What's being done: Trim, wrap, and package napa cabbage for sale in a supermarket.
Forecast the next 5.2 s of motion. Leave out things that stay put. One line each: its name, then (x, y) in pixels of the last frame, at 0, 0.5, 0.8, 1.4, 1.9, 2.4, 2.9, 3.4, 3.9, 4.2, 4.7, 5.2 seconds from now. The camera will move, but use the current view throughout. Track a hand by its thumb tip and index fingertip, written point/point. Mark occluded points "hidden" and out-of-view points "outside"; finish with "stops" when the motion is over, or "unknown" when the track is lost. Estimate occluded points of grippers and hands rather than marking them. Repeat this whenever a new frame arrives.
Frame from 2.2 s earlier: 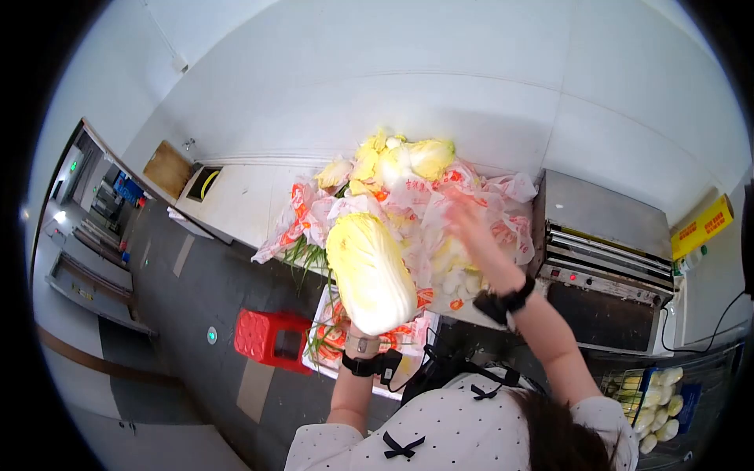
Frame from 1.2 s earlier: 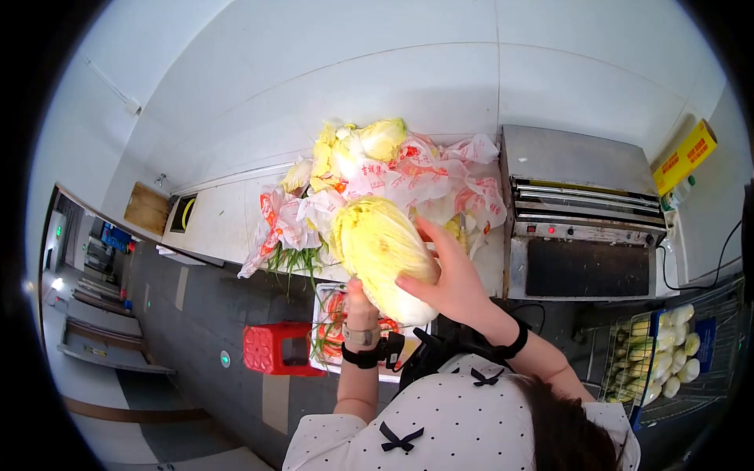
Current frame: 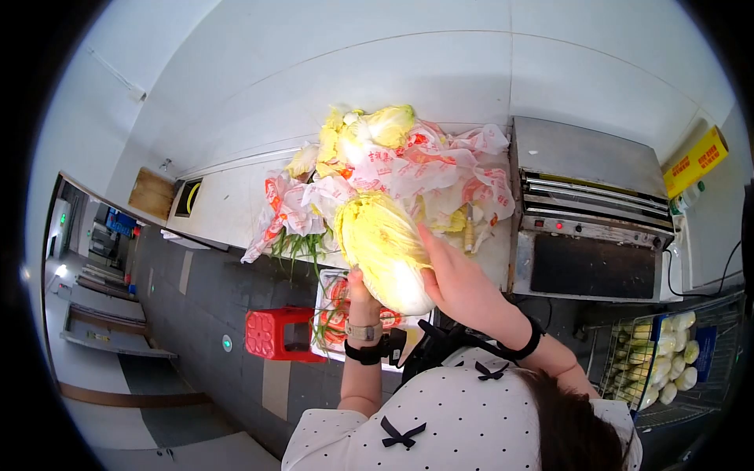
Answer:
napa cabbage head: (384, 252) (386, 254) (395, 259) (391, 259) (355, 250) (326, 262) (313, 270) (361, 238) (379, 232) (367, 236) (337, 238) (305, 253)
napa cabbage leaf: hidden hidden (416, 240) (436, 223) (462, 235) (436, 250) (364, 119) (408, 143) stops
napa cabbage leaf: hidden hidden hidden hidden hidden hidden hidden hidden hidden (412, 226) (448, 294) (382, 191)
left hand: (357, 270)/(377, 231) (360, 274)/(378, 233) (372, 281)/(389, 231) (364, 283)/(384, 240) (321, 278)/(337, 237) (297, 287)/(306, 253) (283, 285)/(296, 260) (334, 250)/(342, 227) (369, 249)/(349, 226) (358, 256)/(343, 230) (304, 248)/(322, 222) (274, 268)/(287, 244)
right hand: (426, 275)/(426, 225) (431, 278)/(430, 225) (406, 269)/(416, 207) (467, 236)/(459, 240) (497, 225)/(476, 217) (428, 256)/(423, 246) (381, 103)/(399, 106) (389, 284)/(406, 213) (396, 271)/(420, 212) (406, 270)/(427, 224) (405, 304)/(414, 280) (380, 201)/(387, 160)

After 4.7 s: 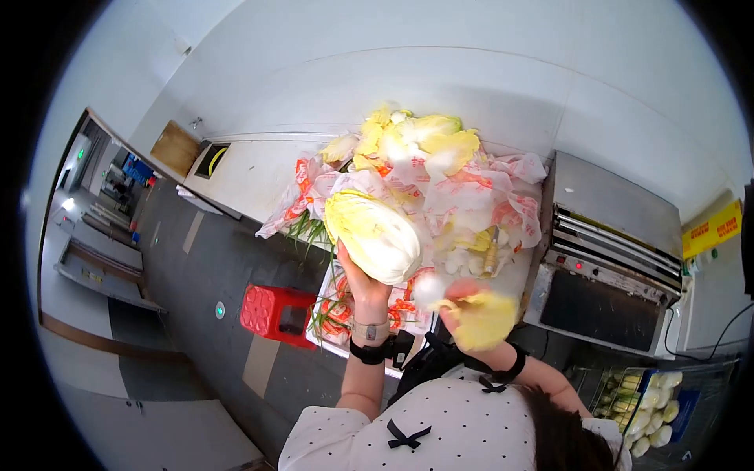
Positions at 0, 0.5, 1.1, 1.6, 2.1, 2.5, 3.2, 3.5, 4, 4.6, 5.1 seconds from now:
napa cabbage head: (372, 235) (336, 244) (361, 247) (376, 250) (383, 251) (388, 249) (393, 251) (353, 250) (321, 253) (360, 250) (400, 234)
napa cabbage leaf: (474, 313) (422, 197) (397, 149) stops
napa cabbage leaf: hidden hidden hidden hidden hidden hidden (427, 250) (476, 234) (450, 269) (424, 131) (424, 131)
left hand: (337, 239)/(359, 217) (301, 253)/(318, 230) (331, 263)/(350, 230) (351, 266)/(371, 230) (361, 270)/(373, 234) (368, 256)/(373, 235) (374, 263)/(370, 239) (319, 272)/(336, 235) (287, 267)/(305, 241) (334, 259)/(343, 240) (380, 267)/(395, 243)
right hand: (435, 316)/(451, 295) (420, 208)/(434, 168) (387, 282)/(391, 215) (419, 278)/(418, 230) (432, 274)/(438, 227) (426, 268)/(453, 219) (441, 263)/(451, 226) (458, 254)/(480, 231) (456, 269)/(448, 254) (381, 294)/(397, 231) (420, 283)/(441, 226)

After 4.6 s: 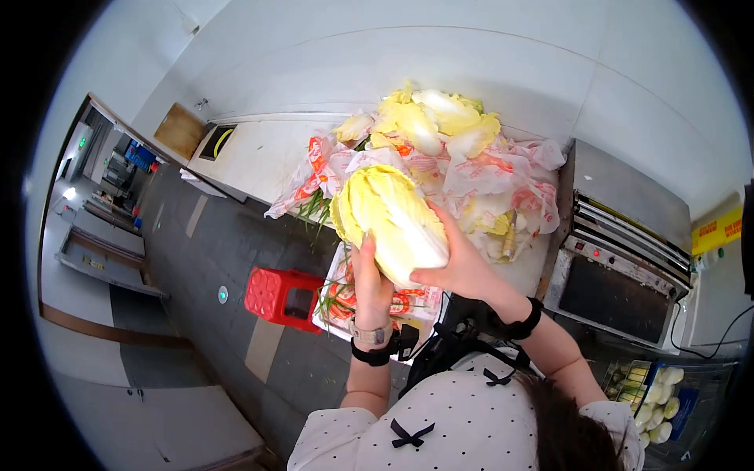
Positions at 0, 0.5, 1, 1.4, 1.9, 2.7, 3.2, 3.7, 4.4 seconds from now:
napa cabbage head: (390, 225) (435, 209) (426, 212) (431, 225) (444, 230) (437, 217) (389, 200) (368, 221) (380, 231)
napa cabbage leaf: hidden hidden (471, 217) (472, 222) (493, 235) (494, 236) (459, 333) (446, 171) (408, 145)
left hand: (362, 235)/(369, 215) (413, 243)/(425, 220) (410, 248)/(419, 220) unknown
right hand: (415, 272)/(431, 206) (458, 260)/(476, 202) (475, 265)/(496, 214) (474, 260)/(488, 234) (491, 256)/(482, 232) (495, 257)/(482, 234) (461, 351)/(461, 339) (470, 160)/(490, 135) (413, 253)/(426, 222)

